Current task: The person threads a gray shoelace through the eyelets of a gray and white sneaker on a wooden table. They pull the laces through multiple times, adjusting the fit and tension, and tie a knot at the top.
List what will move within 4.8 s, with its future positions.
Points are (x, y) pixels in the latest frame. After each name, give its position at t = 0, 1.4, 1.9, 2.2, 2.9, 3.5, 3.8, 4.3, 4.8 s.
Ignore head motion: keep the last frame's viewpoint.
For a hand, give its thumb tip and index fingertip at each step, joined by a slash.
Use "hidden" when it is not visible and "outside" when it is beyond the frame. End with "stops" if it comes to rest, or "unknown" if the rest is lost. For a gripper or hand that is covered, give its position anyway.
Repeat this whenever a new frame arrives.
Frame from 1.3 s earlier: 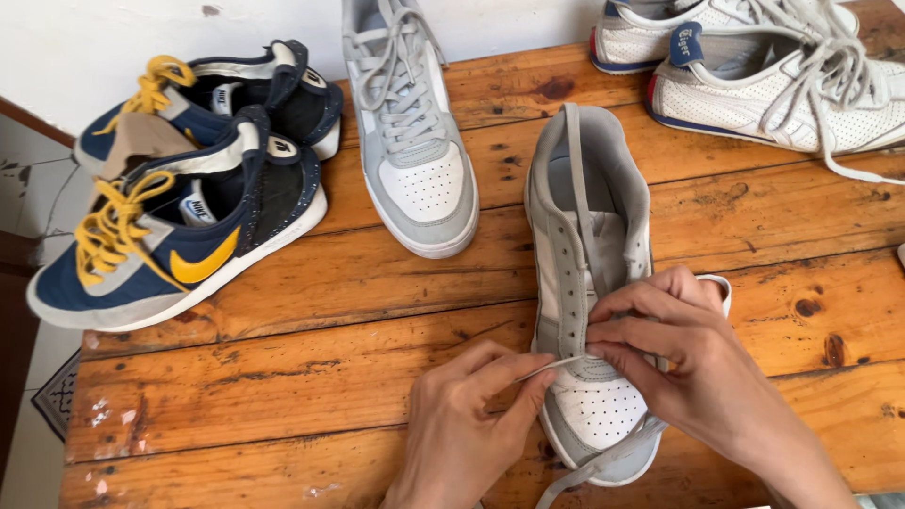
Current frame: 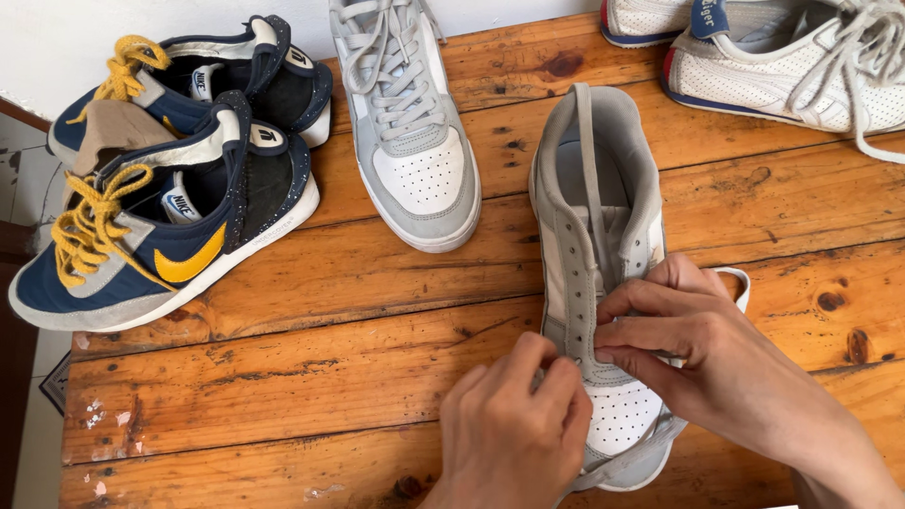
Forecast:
gray and white sneaker: (605, 283) (606, 290) (606, 291) (609, 286) (609, 288) (608, 297) (601, 301) (604, 297) (609, 299)
gray shoelace: (583, 362) (601, 356) (598, 343) (601, 337) (630, 287) (665, 275) (617, 340) (623, 276) (625, 296)
left hand: (573, 385)/(564, 389) (604, 397)/(594, 335) (606, 400)/(575, 337) (607, 400)/(585, 335) (611, 414)/(584, 334) (595, 409)/(582, 340) (553, 381)/(581, 340) (551, 378)/(578, 338) (543, 371)/(581, 334)
right hand: (609, 369)/(595, 349) (632, 354)/(614, 334) (620, 370)/(592, 359) (603, 356)/(592, 336) (784, 121)/(746, 121) (740, 43)/(728, 5) (634, 356)/(605, 315) (717, 230)/(692, 215) unknown

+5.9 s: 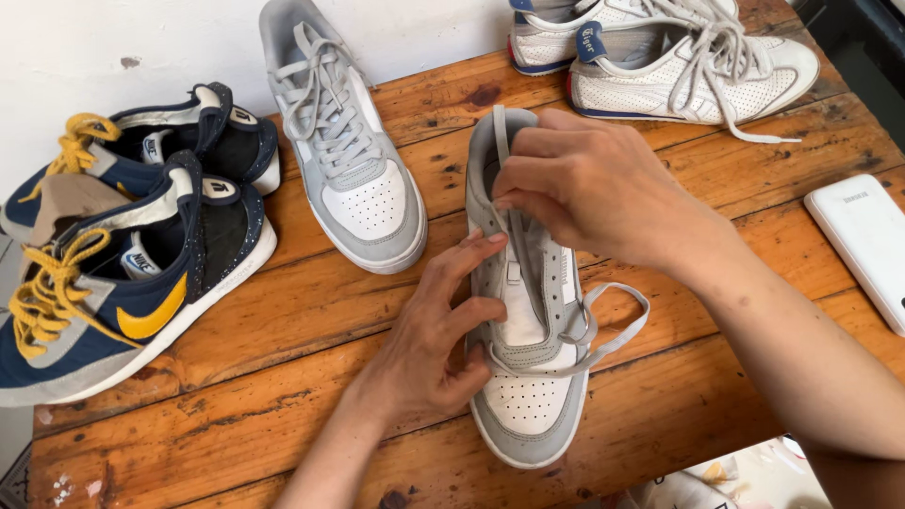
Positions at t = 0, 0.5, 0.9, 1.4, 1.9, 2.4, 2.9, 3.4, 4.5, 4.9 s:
gray and white sneaker: (526, 290) (521, 289) (526, 294) (517, 307) stops
gray shoelace: (534, 283) (572, 306) (592, 228) (547, 239) (507, 193) (463, 191) (460, 180) (476, 165) (525, 189) (518, 265)
left hand: (480, 356)/(497, 319) (513, 395)/(505, 366) (588, 305)/(572, 280) (533, 211)/(509, 166) (479, 127)/(497, 107) outside outside outside (499, 240)/(498, 201) (497, 257)/(492, 211)
right hand: (517, 197)/(515, 194) (634, 319)/(618, 310) (654, 61)/(599, 72) (637, 12)/outside (533, 7)/outside (504, 74)/(489, 38) (505, 85)/(466, 70) outside outside (545, 225)/(540, 213)

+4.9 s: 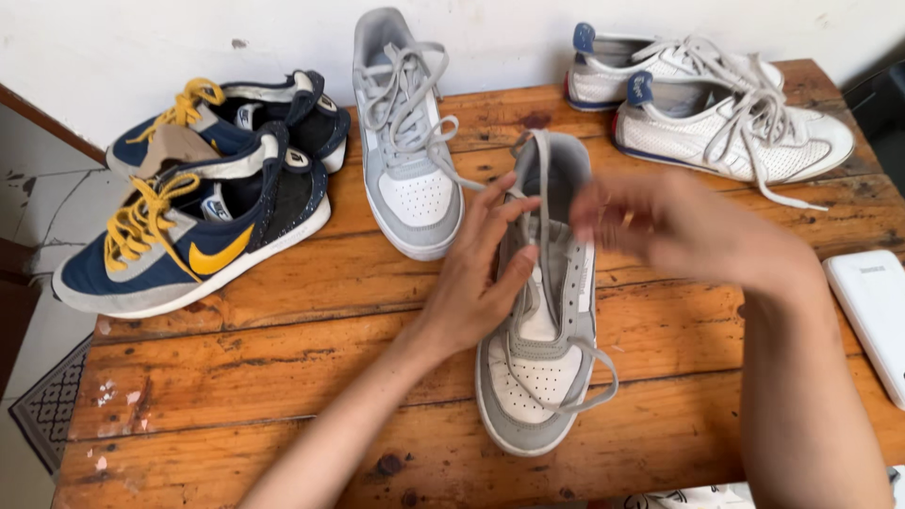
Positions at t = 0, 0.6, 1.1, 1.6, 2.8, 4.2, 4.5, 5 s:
gray shoelace: (547, 262) (515, 288) (519, 278) (526, 257) (538, 216) (532, 200) (530, 191) (539, 196)
left hand: (530, 251)/(532, 210) (476, 303)/(485, 284) (530, 228)/(521, 202) (520, 234)/(517, 228) (522, 231)/(518, 221) (524, 242)/(520, 214) (526, 244)/(518, 216) (540, 291)/(519, 248)
right hand: (578, 229)/(575, 219) (542, 310)/(517, 288) (536, 314)/(531, 305) (550, 244)/(550, 245) (553, 137)/(569, 143) (566, 154)/(570, 160) (573, 160)/(581, 163) (616, 221)/(608, 209)

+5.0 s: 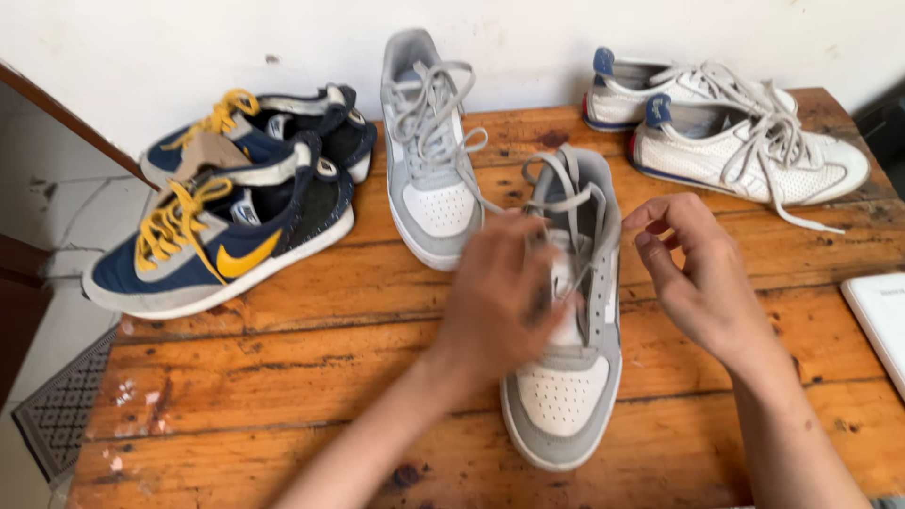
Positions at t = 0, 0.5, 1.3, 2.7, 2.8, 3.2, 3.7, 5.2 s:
gray shoelace: (568, 209) (566, 190) (567, 181) (629, 254) (626, 266) (617, 282) (585, 240) (545, 330)
left hand: (567, 300)/(546, 259) (574, 258)/(569, 244) (599, 66)/(607, 62) (598, 424)/(579, 430) (590, 477)/(567, 479) (574, 484)/(572, 484) (464, 46)/(490, 32) (545, 368)/(523, 356)
right hand: (640, 235)/(632, 224) (637, 229)/(631, 216) (622, 189)/(607, 172) (629, 15)/(628, 25) (634, 22)/(631, 42) (626, 68)/(622, 97) (594, 240)/(581, 272) (659, 303)/(662, 291)

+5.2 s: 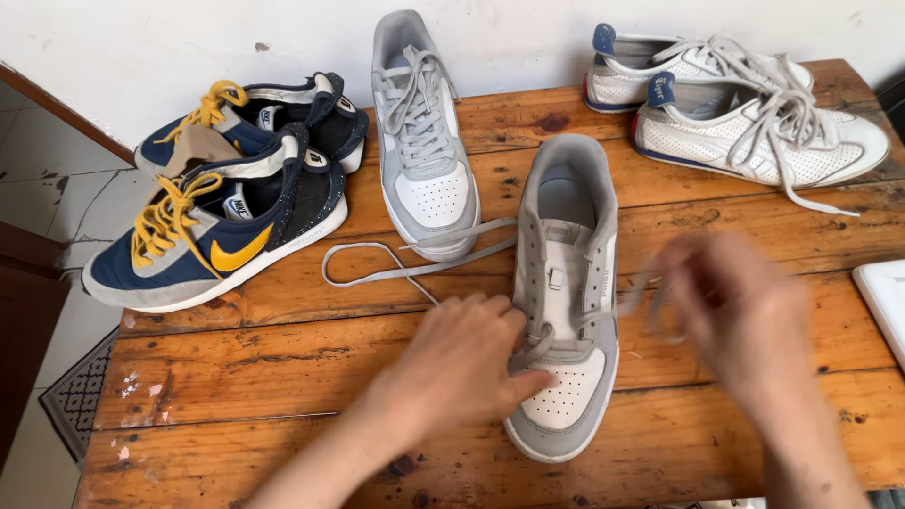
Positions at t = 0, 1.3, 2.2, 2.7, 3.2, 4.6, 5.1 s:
gray shoelace: (534, 322) (541, 330) (536, 333) (551, 357) (544, 345) hidden (569, 246)
left hand: (533, 361)/(512, 348) (580, 280)/(553, 263) (569, 276)/(546, 243) (569, 276)/(546, 244) (510, 360)/(495, 348) (564, 257)/(574, 220) (554, 252)/(555, 211)
right hand: (653, 295)/(656, 282) (551, 399)/(571, 398) (541, 379)/(577, 391) (638, 480)/(646, 471) (586, 386)/(585, 358) unknown

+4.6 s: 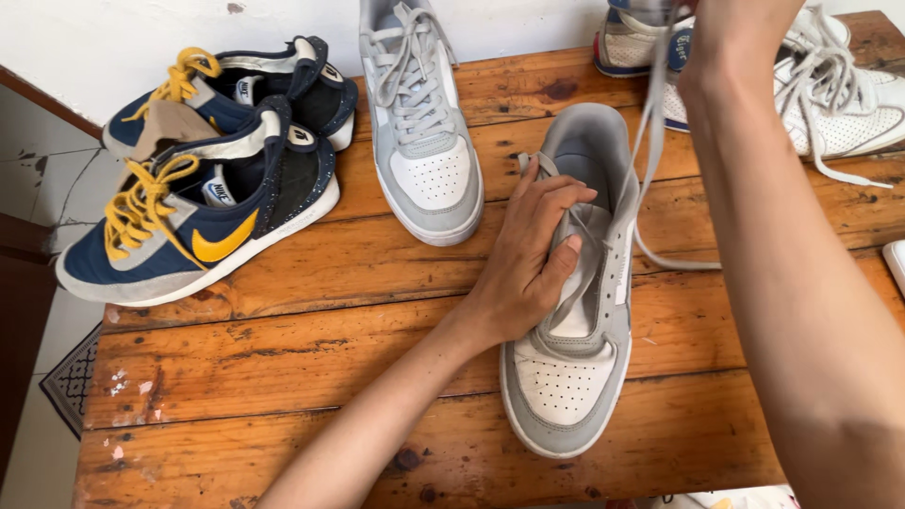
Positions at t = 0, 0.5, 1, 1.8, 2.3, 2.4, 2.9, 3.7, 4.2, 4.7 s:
gray shoelace: hidden (583, 226) (589, 239) (572, 253) (544, 213) (546, 207) (584, 120) (668, 210) (669, 249) (566, 154)
left hand: (576, 238)/(587, 194) (565, 232)/(565, 184) (551, 283)/(512, 212) (566, 315)/(552, 297) (541, 92)/(564, 76) (549, 69)/(569, 50) outside (623, 357)/(628, 333) (625, 418)/(609, 395) outside

